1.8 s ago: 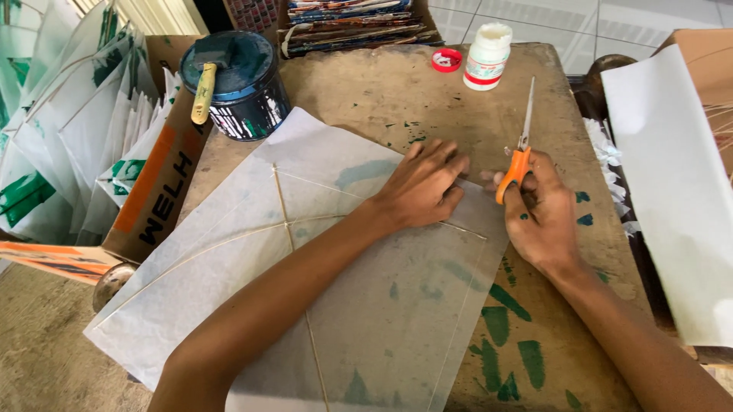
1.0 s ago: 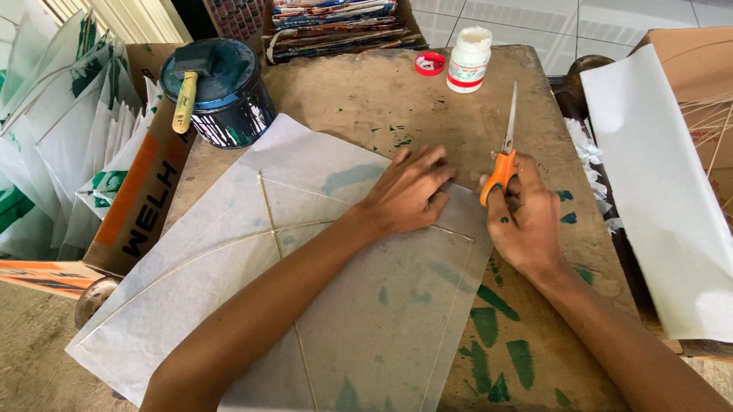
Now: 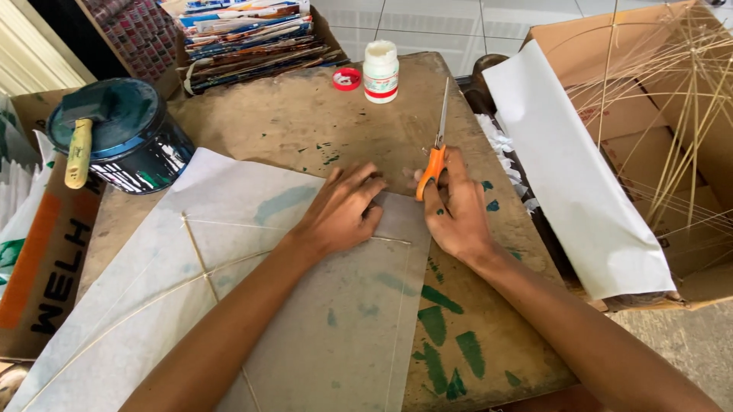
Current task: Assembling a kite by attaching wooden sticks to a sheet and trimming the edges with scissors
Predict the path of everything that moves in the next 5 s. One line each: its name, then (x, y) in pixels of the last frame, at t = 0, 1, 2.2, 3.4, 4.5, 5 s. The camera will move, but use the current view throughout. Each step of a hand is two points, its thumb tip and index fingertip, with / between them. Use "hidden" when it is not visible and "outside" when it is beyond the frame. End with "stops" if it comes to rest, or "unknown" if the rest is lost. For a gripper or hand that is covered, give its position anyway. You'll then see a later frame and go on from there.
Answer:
orange-handled scissors: (438, 149) (435, 151) (423, 151) (489, 186) (488, 220) (496, 218)
left hand: (371, 203)/(384, 192) (375, 204)/(385, 193) (399, 186)/(393, 186) (405, 198)/(402, 194) (404, 196)/(401, 199) (428, 199)/(420, 201)
right hand: (431, 178)/(423, 155) (421, 176)/(417, 151) (417, 184)/(413, 161) (471, 206)/(452, 184) (501, 263)/(480, 234) (509, 257)/(494, 236)

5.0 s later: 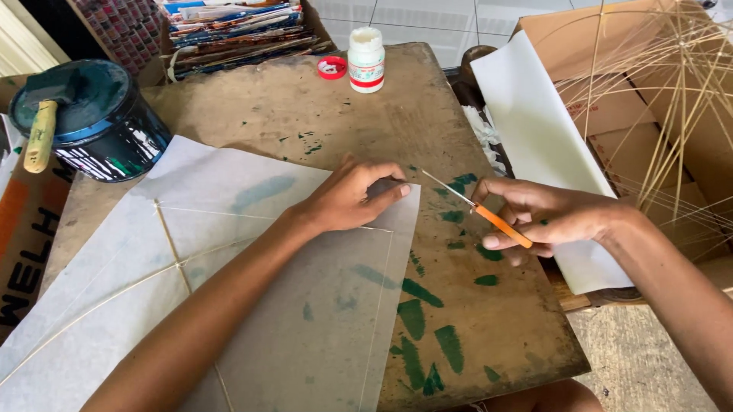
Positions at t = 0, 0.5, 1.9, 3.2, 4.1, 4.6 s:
orange-handled scissors: (478, 208) (476, 158) (473, 238) (449, 229) stops
right hand: (489, 248)/(475, 227) (469, 198)/(456, 170) (492, 273)/(477, 236) (473, 253)/(450, 219) (461, 257)/(444, 224) (461, 259)/(442, 225)

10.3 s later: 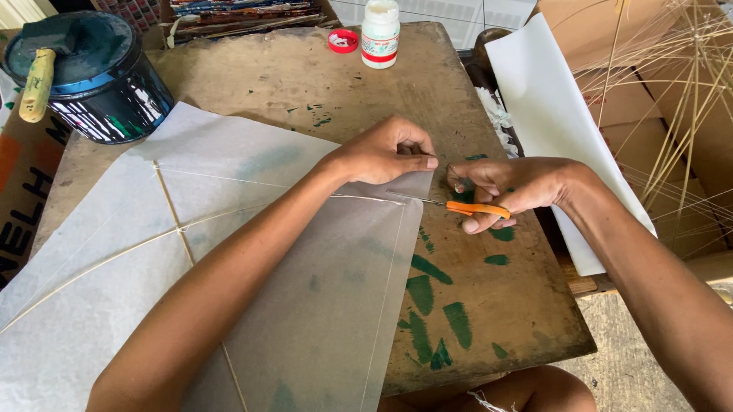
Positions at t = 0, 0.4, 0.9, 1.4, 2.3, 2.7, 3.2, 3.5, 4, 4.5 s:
orange-handled scissors: (448, 205) (444, 202) (441, 201) (444, 205) (455, 201) (490, 193) (479, 204) (478, 209) (479, 213) (461, 211)
left hand: (440, 161)/(435, 165) (442, 160)/(438, 165) (440, 161)/(436, 166) (440, 162)/(437, 167) (401, 208)/(435, 161) (401, 210)/(438, 161) (398, 214)/(437, 165) (398, 215)/(431, 168) (412, 198)/(432, 165) (423, 171)/(431, 161)
right hand: (464, 228)/(441, 195) (462, 227)/(431, 184) (458, 224)/(428, 188) (464, 227)/(436, 191) (474, 227)/(445, 188) (513, 220)/(483, 165) (502, 233)/(528, 198) (501, 242)/(490, 215) (500, 247)/(500, 213) (481, 244)/(485, 207)

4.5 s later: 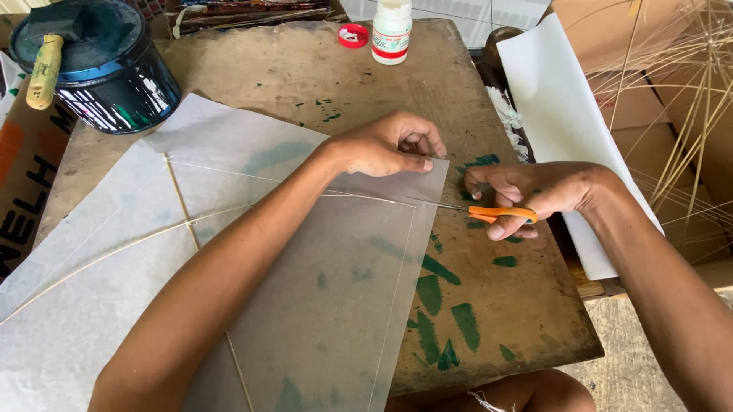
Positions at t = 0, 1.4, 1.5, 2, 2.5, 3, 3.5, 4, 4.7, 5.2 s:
left hand: (433, 169)/(442, 160) (426, 185)/(439, 170) stops
right hand: (491, 245)/(495, 208) (483, 248)/(496, 217) (480, 247)/(486, 219) (481, 246)/(493, 217) (481, 245)/(486, 220) (480, 236)/(467, 207) (482, 231)/(465, 204) (479, 237)/(469, 207) (478, 231)/(463, 204) (477, 233)/(463, 204)

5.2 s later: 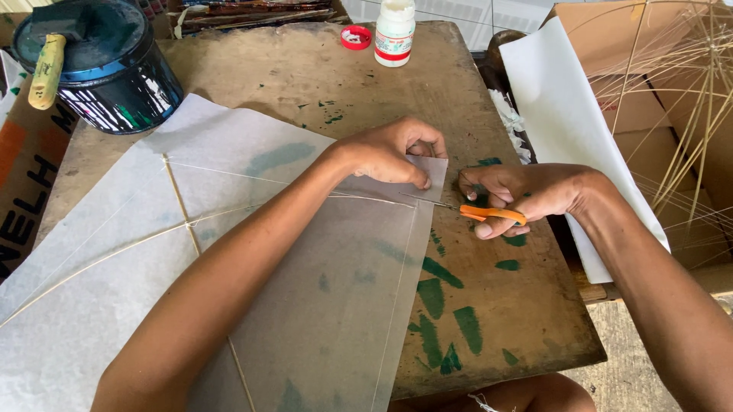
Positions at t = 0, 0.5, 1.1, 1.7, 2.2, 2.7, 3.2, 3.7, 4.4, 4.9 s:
orange-handled scissors: (463, 209) (462, 210) (463, 210) (456, 207) (454, 206) (452, 205) (447, 204) stops
left hand: (428, 186)/(441, 172) (428, 187)/(441, 170) (429, 185)/(442, 171) (429, 186)/(443, 169) (431, 184)/(443, 168) (429, 184)/(441, 167) (430, 184)/(441, 167) (425, 167)/(430, 163) stops
right hand: (480, 235)/(465, 207) (477, 238)/(468, 205) (483, 237)/(461, 204) (476, 231)/(447, 193) (474, 233)/(443, 187) (471, 229)/(439, 182) (466, 229)/(435, 181) (465, 230)/(445, 197) (462, 229)/(431, 193) (462, 228)/(423, 182)

